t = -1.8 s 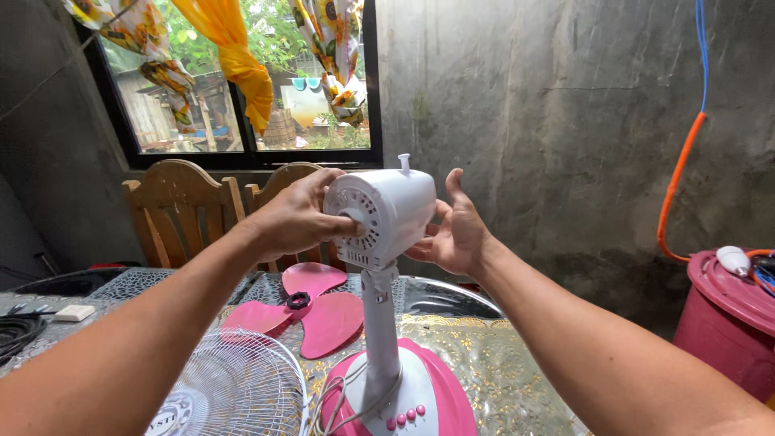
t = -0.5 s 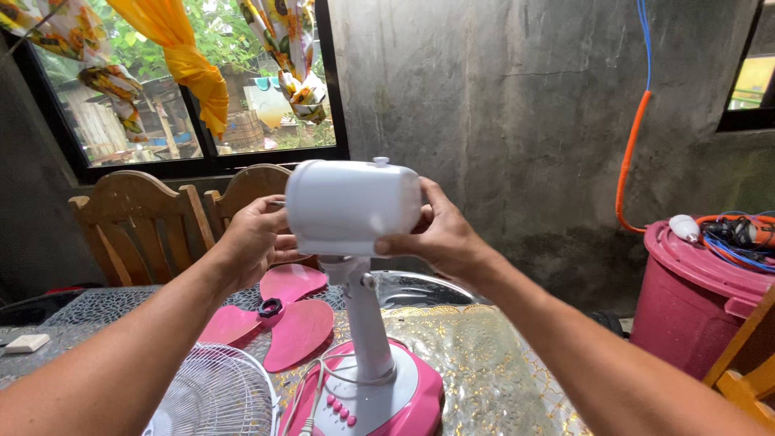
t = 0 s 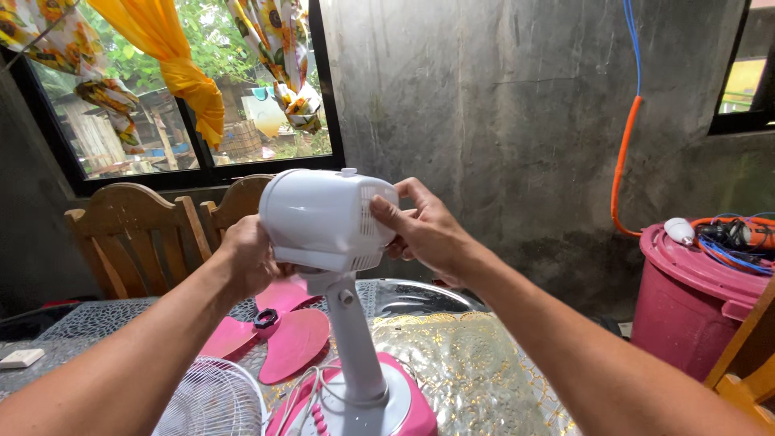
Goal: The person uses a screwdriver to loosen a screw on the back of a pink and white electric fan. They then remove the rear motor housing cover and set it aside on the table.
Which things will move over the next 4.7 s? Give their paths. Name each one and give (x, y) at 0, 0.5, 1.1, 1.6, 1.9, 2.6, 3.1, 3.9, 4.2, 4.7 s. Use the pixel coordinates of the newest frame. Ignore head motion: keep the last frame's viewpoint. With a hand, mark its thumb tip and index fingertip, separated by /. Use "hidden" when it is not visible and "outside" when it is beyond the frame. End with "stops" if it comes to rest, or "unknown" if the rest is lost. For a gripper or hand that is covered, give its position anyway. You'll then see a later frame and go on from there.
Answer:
pink and white electric fan: (344, 300) (351, 301) (355, 305) (359, 306) (358, 308) (360, 307) (356, 313) (365, 312) stops
left hand: (277, 209)/(303, 218) (266, 172)/(333, 188) (290, 175)/(336, 188) (292, 181)/(337, 186) (288, 189)/(337, 192) (312, 199)/(278, 232) (360, 172)/(369, 218) (359, 178)/(373, 222) (363, 176)/(379, 223) (365, 178)/(376, 221)
right hand: (380, 205)/(383, 207) (363, 215)/(383, 204) (344, 228)/(392, 197) (350, 230)/(397, 198) (352, 237)/(398, 203) (397, 201)/(403, 192) (432, 183)/(397, 204) (369, 172)/(347, 208) (367, 180)/(353, 200) (367, 180)/(349, 196)

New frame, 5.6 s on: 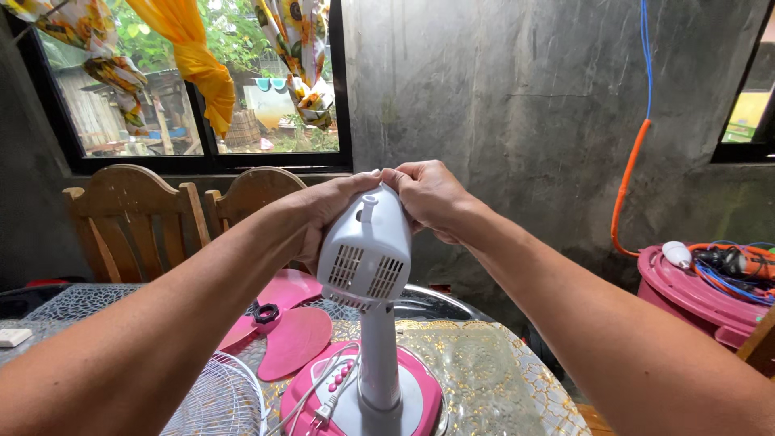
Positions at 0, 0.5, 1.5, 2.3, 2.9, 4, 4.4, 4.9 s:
pink and white electric fan: (377, 312) (376, 313) (385, 338) (370, 309) (372, 318) (383, 326) (372, 322) (375, 319)
left hand: (377, 169)/(385, 224) (383, 163)/(389, 226) (455, 242)/(336, 199) (372, 209)/(355, 206) (317, 235)/(350, 197) (353, 209)/(306, 230) (332, 190)/(315, 203) (334, 182)/(314, 197)
right hand: (384, 171)/(373, 184) (387, 169)/(382, 190) (410, 180)/(377, 210) (414, 196)/(385, 212) (432, 234)/(416, 241) (414, 230)/(369, 243) (387, 284)/(365, 283) (390, 291)/(377, 281)

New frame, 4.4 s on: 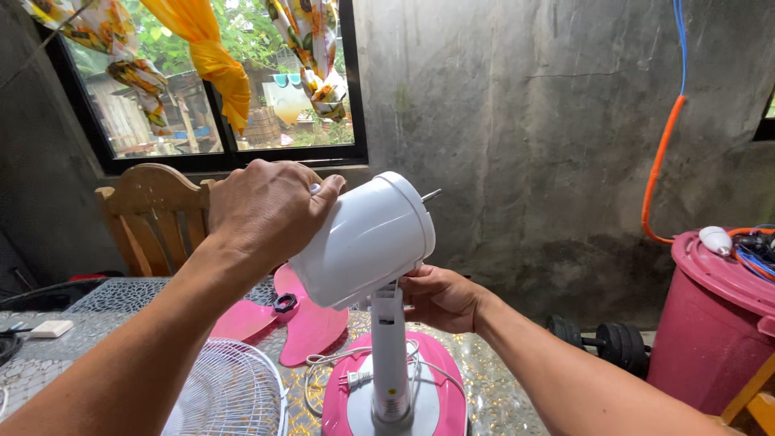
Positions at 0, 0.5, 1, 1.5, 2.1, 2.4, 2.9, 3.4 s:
left hand: (343, 182)/(327, 195) (345, 174)/(327, 189) (360, 166)/(336, 178) (345, 182)/(343, 181) (327, 192)/(323, 168) (330, 195)/(320, 170) (355, 229)/(341, 194) (363, 238)/(359, 200)
right hand: (402, 274)/(381, 273) (405, 282)/(393, 272) (411, 291)/(403, 268) (405, 295)/(405, 274) (416, 331)/(429, 313) (358, 213)/(397, 219) (293, 205)/(338, 194) (305, 207)/(345, 196)

